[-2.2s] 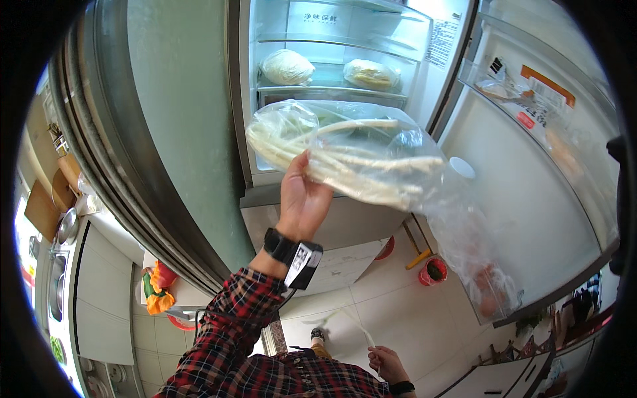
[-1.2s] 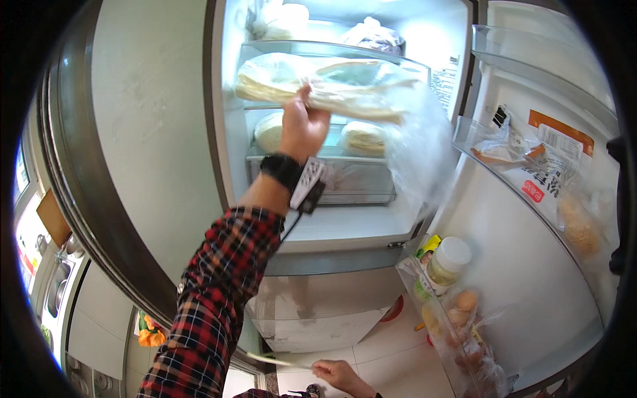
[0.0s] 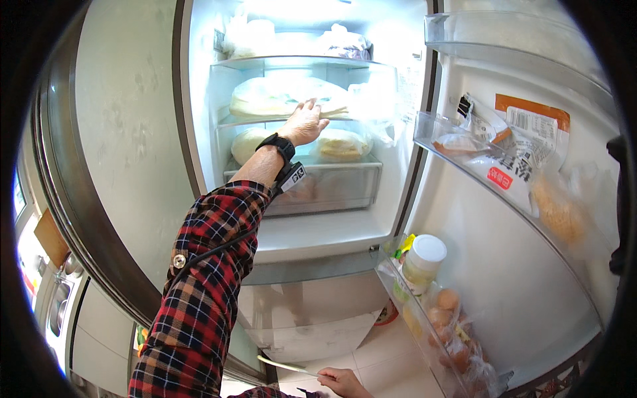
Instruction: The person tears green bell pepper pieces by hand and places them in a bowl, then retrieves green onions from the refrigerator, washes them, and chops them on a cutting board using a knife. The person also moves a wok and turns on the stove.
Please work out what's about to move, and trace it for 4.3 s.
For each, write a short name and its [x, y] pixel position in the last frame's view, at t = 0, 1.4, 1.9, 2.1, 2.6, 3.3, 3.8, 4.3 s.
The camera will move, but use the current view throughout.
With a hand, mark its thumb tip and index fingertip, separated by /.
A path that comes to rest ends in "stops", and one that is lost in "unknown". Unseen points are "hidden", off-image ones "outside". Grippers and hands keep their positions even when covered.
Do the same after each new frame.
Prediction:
clear plastic bag of green onions: [297, 99] [252, 124] [252, 124] [252, 124] hidden hidden hidden hidden
single green onion stalk: [282, 365] [234, 377] [253, 397] outside outside outside outside [127, 396]
refrigerator door: [518, 209] [518, 209] [533, 247] [522, 244] [295, 287] [278, 237] [217, 287] [217, 287]
left hand: [327, 122]/[324, 106] [211, 370]/[221, 372] outside/[252, 394] outside/[236, 397] outside outside/[106, 394] outside/[117, 395] [125, 397]/[129, 391]
right hand: [318, 378]/[317, 375] [514, 385]/[506, 374] [499, 380]/[494, 369] [472, 387]/[463, 376] [354, 350]/[339, 343] [289, 260]/[294, 267] outside outside/[141, 397]

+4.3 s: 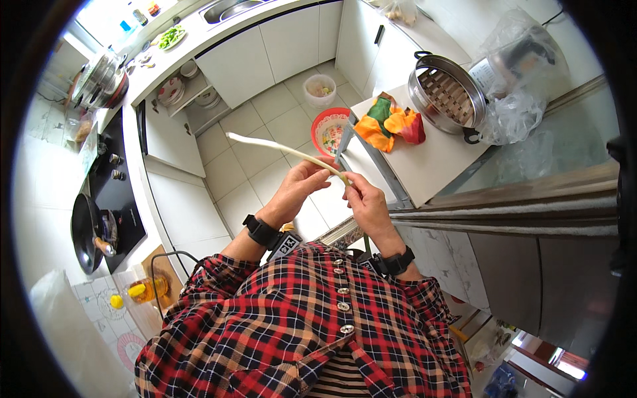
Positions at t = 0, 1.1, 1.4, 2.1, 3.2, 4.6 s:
single green onion stalk: [323, 165] [243, 79] [293, 45] [314, 22] [299, 24] [257, 6]
left hand: [325, 169]/[332, 161] [240, 85]/[241, 83] [239, 54]/[242, 60] [254, 28]/[263, 26] [300, 15]/[302, 16] [235, 27]/[232, 29]
right hand: [346, 187]/[343, 181] [247, 82]/[252, 81] [247, 56]/[253, 51] [311, 28]/[309, 34] [297, 7]/[292, 14] [237, 23]/[240, 23]

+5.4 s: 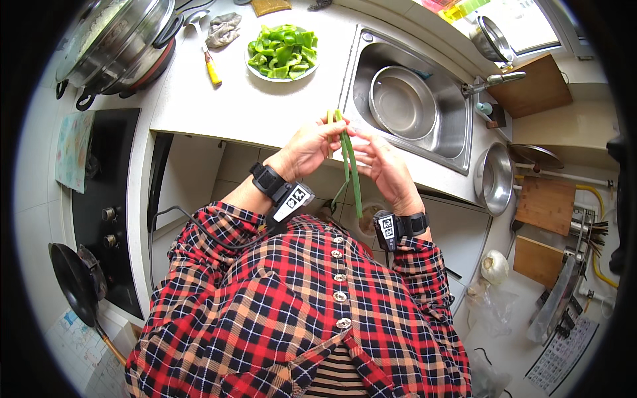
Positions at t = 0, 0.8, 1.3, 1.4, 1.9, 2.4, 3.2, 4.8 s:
single green onion stalk: [345, 147] [358, 148] [359, 156] [358, 155] [349, 138] [343, 135] [342, 151] [320, 111]
left hand: [344, 121]/[350, 123] [333, 115]/[336, 117] [370, 147]/[374, 144] [368, 143]/[372, 141] [355, 125]/[359, 127] [354, 129]/[358, 134] [353, 143]/[354, 150] [323, 114]/[322, 120]
right hand: [374, 135]/[355, 133] [369, 154]/[370, 163] [373, 136]/[358, 132] [376, 135]/[360, 130] [361, 180]/[352, 180] [414, 195]/[412, 194] [420, 236]/[421, 234] [471, 216]/[474, 211]

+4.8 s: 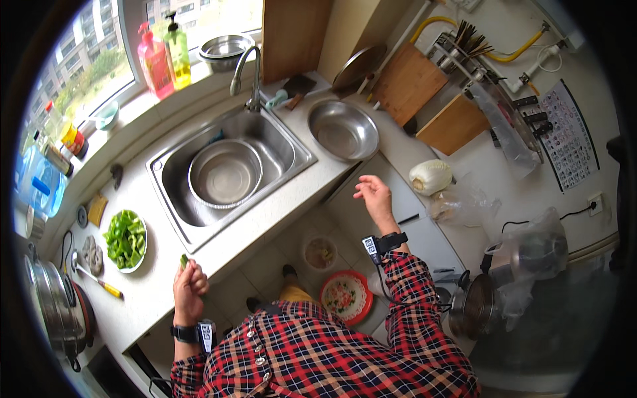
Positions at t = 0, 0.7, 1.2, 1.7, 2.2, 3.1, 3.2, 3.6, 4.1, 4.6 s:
single green onion stalk: [185, 264] [212, 218] [222, 206] [224, 204] [167, 255] [130, 293] [139, 317] [165, 347] [161, 338] [167, 344]
bamboo cutting board with metal ring: [408, 83] [406, 85] [408, 88] [414, 87] [371, 78] [168, 261] [167, 272] [164, 294] [170, 284] [170, 279]
left hand: [189, 263]/[192, 267] [218, 216]/[220, 218] [226, 205]/[230, 209] [229, 201]/[233, 205] [174, 245]/[172, 250] [135, 291]/[137, 285] [143, 314]/[146, 309] [165, 340]/[169, 338] [164, 331]/[165, 329] [170, 340]/[169, 336]
right hand: [360, 185]/[360, 179] [414, 102]/[428, 108] [419, 102]/[414, 108] [434, 95]/[428, 100] [423, 73]/[415, 75] [156, 223]/[162, 218] [145, 239]/[151, 235] [140, 269]/[146, 264] [148, 260]/[153, 249] [141, 269]/[141, 257]

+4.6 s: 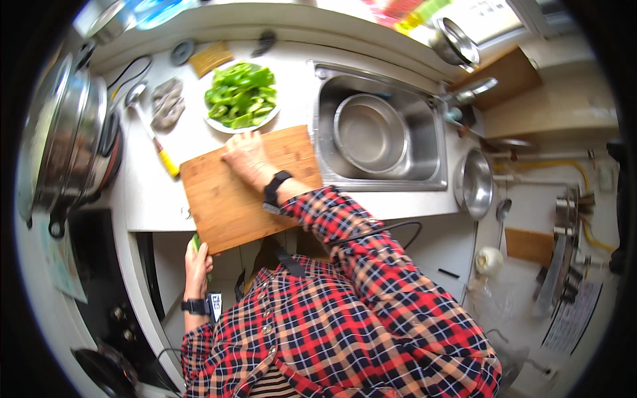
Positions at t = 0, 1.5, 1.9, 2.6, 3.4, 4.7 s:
single green onion stalk: [197, 244] [234, 178] [235, 170] [239, 169] [243, 170] [240, 178]
bamboo cutting board with metal ring: [251, 189] [247, 172] stops
cleaver with wooden handle: [468, 117] [471, 117] [484, 122] [284, 185] [256, 174] [222, 151]
left hand: [205, 243]/[203, 235] [234, 188]/[233, 174] [240, 183]/[231, 161] [242, 183]/[233, 171] [236, 184]/[237, 177] [239, 191]/[239, 183]
right hand: [224, 156]/[234, 145] [470, 123]/[466, 126] [484, 131]/[481, 134] [328, 209]/[328, 201] [302, 195]/[304, 190] [262, 177]/[260, 163]

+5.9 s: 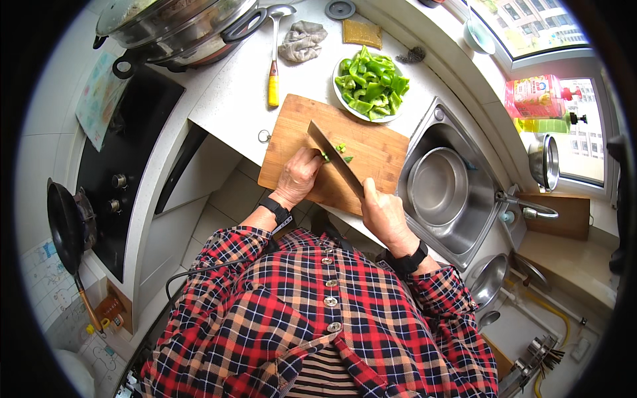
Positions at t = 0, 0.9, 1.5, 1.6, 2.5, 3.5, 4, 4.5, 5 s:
cleaver with wooden handle: [335, 159] [330, 162] [324, 156] [324, 163] [320, 164] [320, 164] [302, 149] [337, 150] [307, 166]
left hand: [319, 162]/[322, 159] [314, 167]/[318, 163] [312, 170]/[316, 167] [311, 170]/[314, 167] [306, 172]/[310, 169] [294, 171]/[296, 165] [305, 179]/[311, 175] [290, 165]/[288, 158] [289, 166]/[285, 164]
right hand: [368, 202]/[368, 187] [364, 204]/[362, 184] [359, 198]/[359, 184] [360, 205]/[359, 187] [354, 206]/[353, 185] [350, 205]/[354, 196] [336, 193]/[336, 177] [355, 195]/[364, 187] [335, 209]/[339, 199]

